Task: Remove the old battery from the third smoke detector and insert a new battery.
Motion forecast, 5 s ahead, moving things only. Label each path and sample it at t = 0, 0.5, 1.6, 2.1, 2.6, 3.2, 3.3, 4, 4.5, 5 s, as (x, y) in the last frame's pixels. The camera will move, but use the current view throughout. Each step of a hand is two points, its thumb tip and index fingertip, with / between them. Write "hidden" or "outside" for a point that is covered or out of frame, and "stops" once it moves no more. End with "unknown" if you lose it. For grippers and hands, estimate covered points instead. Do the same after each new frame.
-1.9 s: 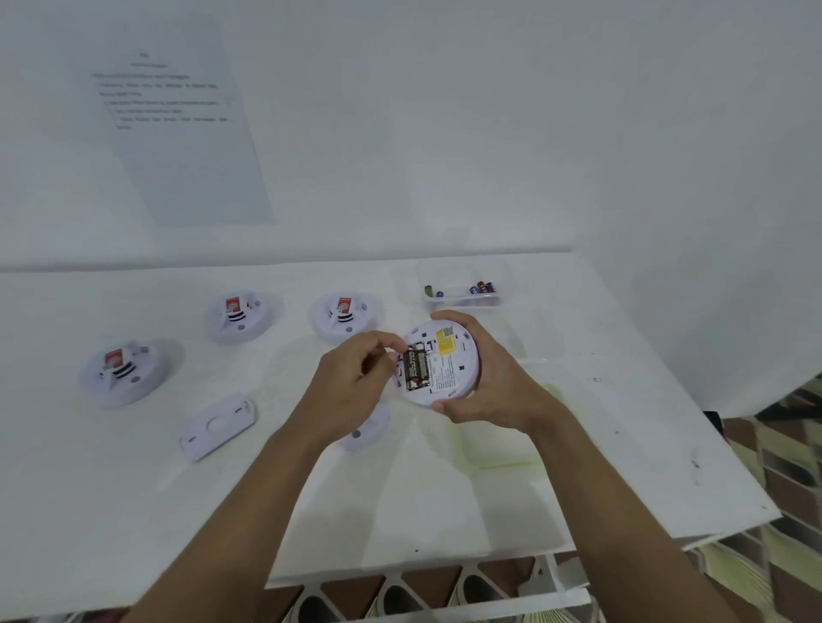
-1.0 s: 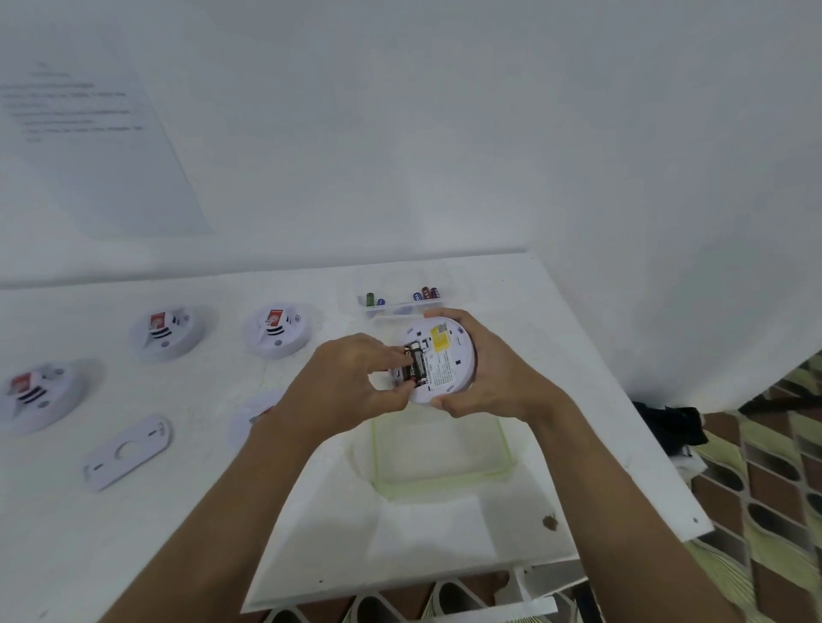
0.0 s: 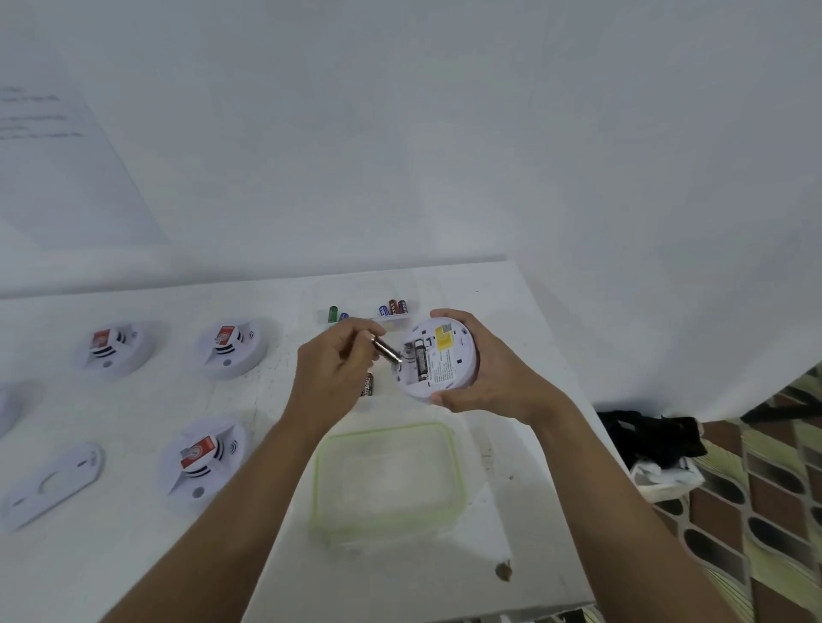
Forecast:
round white smoke detector: (435, 356) (441, 340) (441, 349) (441, 347) (434, 344) (454, 332) (453, 330) (449, 318) (456, 313) (459, 316)
black AA battery: (387, 349) (378, 386) hidden hidden hidden (386, 386) stops
black AA battery: (421, 361) (428, 342) (425, 361) (427, 352) (420, 351) (393, 376) (391, 387) stops
left hand: (364, 330)/(383, 334) (390, 371)/(380, 376) (429, 373)/(432, 361) (414, 347)/(419, 332) (423, 327)/(403, 329) (395, 356)/(387, 355) (399, 376)/(389, 371) (396, 325)/(388, 337) (394, 303)/(390, 306) (404, 314)/(395, 308)
right hand: (435, 401)/(431, 321) (439, 382)/(440, 305) (446, 394)/(433, 318) (443, 393)/(431, 311) (436, 389)/(428, 308) (453, 374)/(452, 295) (454, 372)/(453, 294) (448, 357)/(451, 284) (453, 350)/(459, 282) (457, 353)/(462, 283)

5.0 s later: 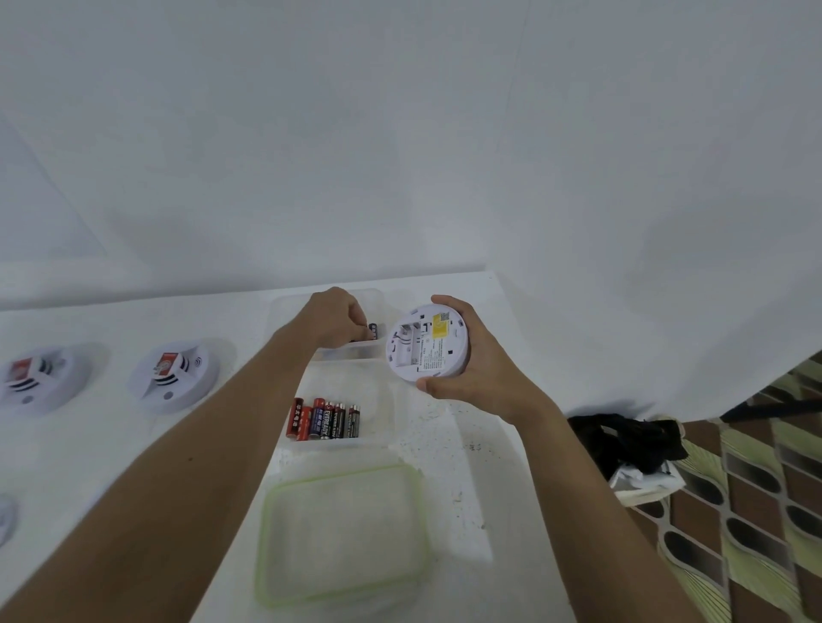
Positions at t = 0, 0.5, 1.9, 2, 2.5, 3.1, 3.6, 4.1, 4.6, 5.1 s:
round white smoke detector: (428, 344) (428, 350) (415, 362) (414, 357) (428, 338) (429, 345) (414, 352) (367, 371) (320, 399) (236, 414)
red AA battery: (358, 312) (356, 294) (400, 367) (399, 363) (417, 337) (417, 343) (402, 347) (354, 367) (307, 392) (226, 409)
red and blue AA battery: (372, 330) (372, 330) (372, 330) (372, 330) (372, 330) (368, 336) (350, 323) (297, 383) (243, 424) (160, 438)
left hand: (372, 335)/(363, 328) (359, 292)/(363, 282) (394, 357)/(396, 356) (394, 351)/(398, 347) (373, 313)/(374, 307) (369, 316)/(365, 314) (372, 314)/(364, 301) (328, 370)/(335, 361) (271, 420)/(295, 386) (192, 436)/(221, 405)
right hand: (425, 386)/(431, 308) (422, 394)/(432, 312) (409, 407)/(416, 329) (407, 401)/(416, 324) (423, 379)/(435, 304) (423, 389)/(436, 311) (404, 399)/(423, 317) (351, 427)/(377, 331) (302, 451)/(326, 356) (222, 483)/(240, 374)

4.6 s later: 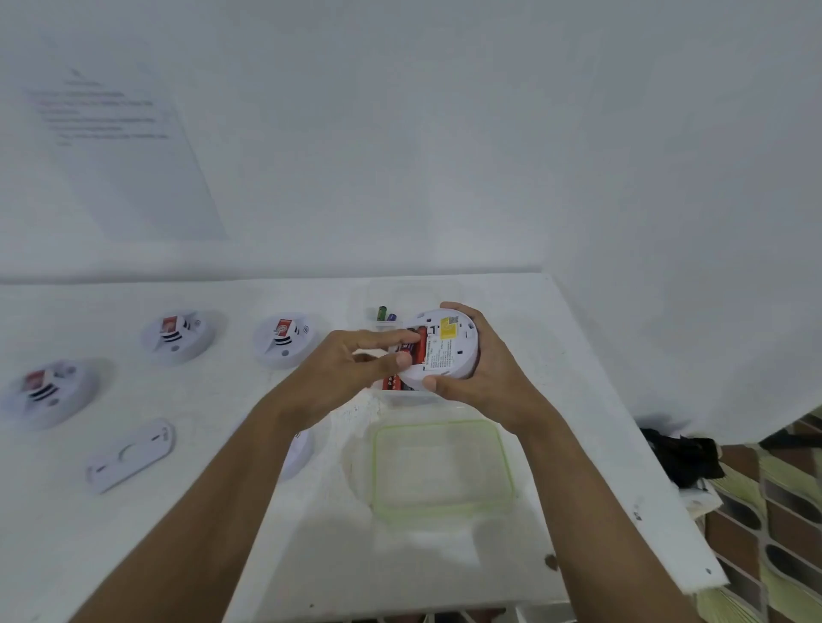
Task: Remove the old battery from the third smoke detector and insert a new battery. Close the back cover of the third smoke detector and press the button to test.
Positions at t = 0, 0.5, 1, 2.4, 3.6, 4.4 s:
round white smoke detector: (438, 348) (372, 355) (268, 366) (171, 406) (162, 414) (154, 401)
white oblong back cover: (131, 453) (131, 453) hidden (165, 396) (166, 407) (170, 391)
red AA battery: (421, 346) (354, 355) (253, 368) hidden hidden hidden
red and blue AA battery: (407, 347) (342, 358) (235, 372) hidden hidden hidden
left hand: (410, 355)/(421, 335) (341, 369)/(357, 350) (188, 367)/(204, 351) (147, 422)/(154, 364) (134, 433)/(164, 374) (121, 433)/(137, 384)
right hand: (426, 385)/(439, 317) (364, 405)/(371, 326) (267, 414)/(272, 336) (176, 448)/(170, 364) (153, 449)/(160, 372) (152, 435)/(164, 367)

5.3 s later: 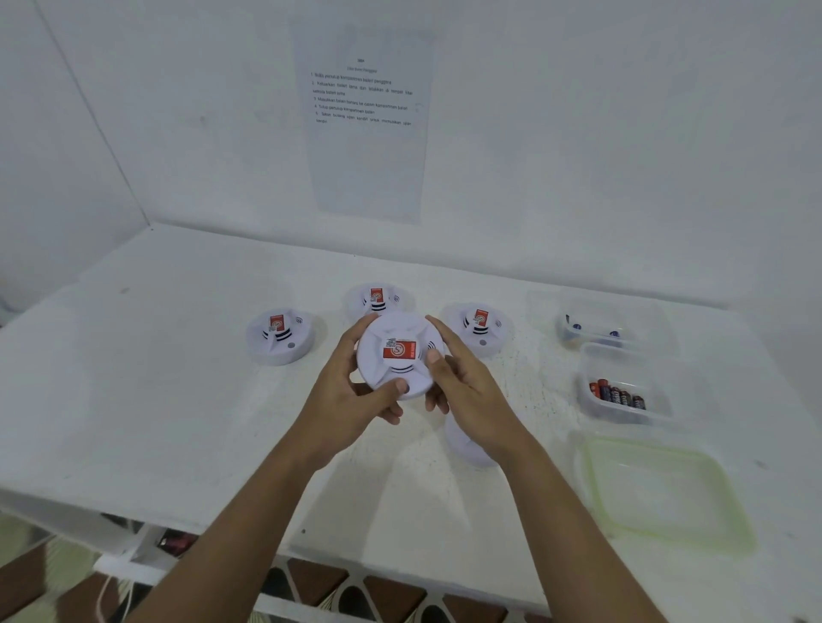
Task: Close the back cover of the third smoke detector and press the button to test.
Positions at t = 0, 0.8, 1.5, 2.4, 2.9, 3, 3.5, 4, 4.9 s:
round white smoke detector: (401, 355) (403, 363) (402, 357) (387, 351) (380, 353) (380, 355) (369, 352) (371, 352) (373, 364)
left hand: (405, 380)/(386, 319) (407, 393)/(390, 330) (400, 378)/(387, 321) (379, 368)/(368, 313) (374, 367)/(358, 316) (376, 370)/(359, 320) (367, 368)/(347, 323) (366, 368)/(343, 329) (370, 377)/(360, 353)
right hand: (428, 347)/(420, 318) (428, 362)/(423, 326) (430, 354)/(425, 321) (400, 365)/(407, 316) (390, 362)/(398, 319) (389, 365)/(397, 321) (383, 362)/(391, 320) (388, 361)/(395, 324) (384, 368)/(388, 346)

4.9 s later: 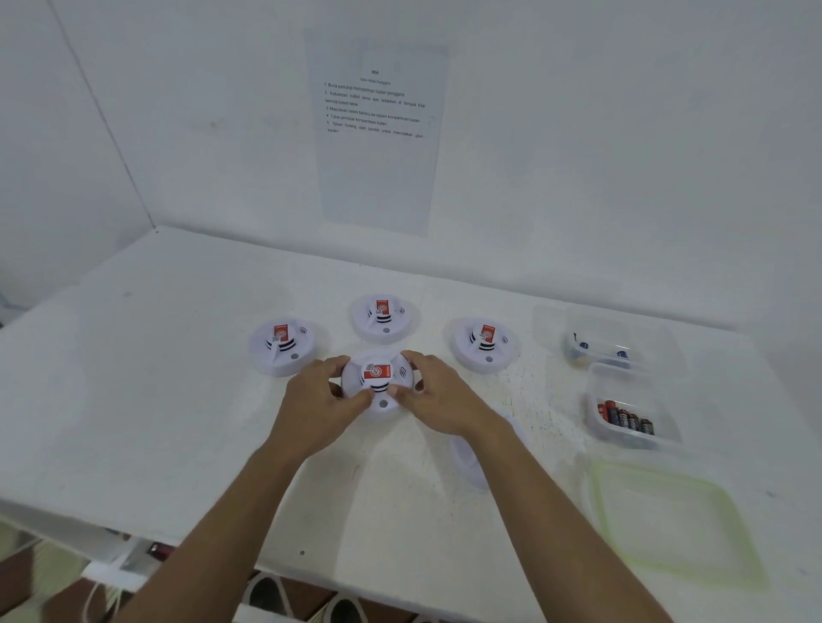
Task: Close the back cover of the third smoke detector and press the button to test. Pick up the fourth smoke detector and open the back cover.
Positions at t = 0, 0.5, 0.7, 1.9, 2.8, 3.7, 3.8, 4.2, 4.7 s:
round white smoke detector: (381, 316) (381, 316) (381, 316) (399, 326) (454, 398) (616, 463) (620, 469) (614, 461) (595, 456)
white oblong back cover: hidden hidden hidden (390, 324) (450, 388) (601, 450) (606, 456) (603, 447) (582, 443)
left hand: (375, 392)/(365, 367) (340, 383)/(334, 366) (326, 403)/(322, 383) (331, 380)/(326, 357) (414, 381)/(429, 389) (626, 512)/(601, 436) (631, 518)/(605, 443) (645, 512)/(596, 438) (607, 504)/(581, 429)
right hand: (389, 384)/(393, 360) (384, 386)/(397, 352) (392, 343)/(394, 325) (397, 310)/(400, 296) (449, 454)/(455, 360) (641, 528)/(605, 417) (645, 529)/(611, 425) (630, 522)/(608, 417) (613, 518)/(586, 415)

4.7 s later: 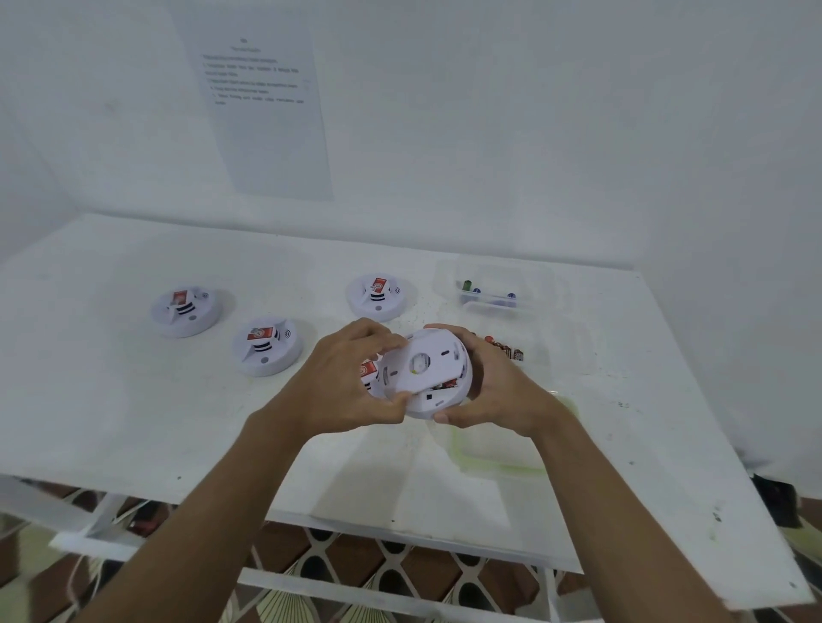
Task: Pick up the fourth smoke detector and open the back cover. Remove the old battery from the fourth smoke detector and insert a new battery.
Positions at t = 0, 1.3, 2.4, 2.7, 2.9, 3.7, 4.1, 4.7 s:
round white smoke detector: (428, 372) (432, 411) (474, 367) (483, 368) (487, 369) (538, 363) (590, 349) (615, 349)
white oblong back cover: (420, 364) (384, 450) (384, 450) (384, 450) (384, 450) (384, 450) hidden hidden
black AA battery: hidden (444, 405) (463, 361) (469, 363) (473, 368) (520, 366) (524, 327) (534, 357)
left hand: (409, 403)/(409, 349) (388, 377)/(398, 379) (440, 361)/(442, 331) (444, 364)/(470, 350) (450, 361)/(473, 349) (523, 341)/(508, 336) (526, 311)/(517, 307) (545, 338)/(537, 329)
right hand: (436, 422)/(424, 339) (439, 456)/(429, 372) (493, 337)/(481, 329) (467, 419)/(481, 323) (478, 421)/(485, 331) (521, 406)/(539, 324) (574, 390)/(600, 320) (601, 386)/(627, 322)

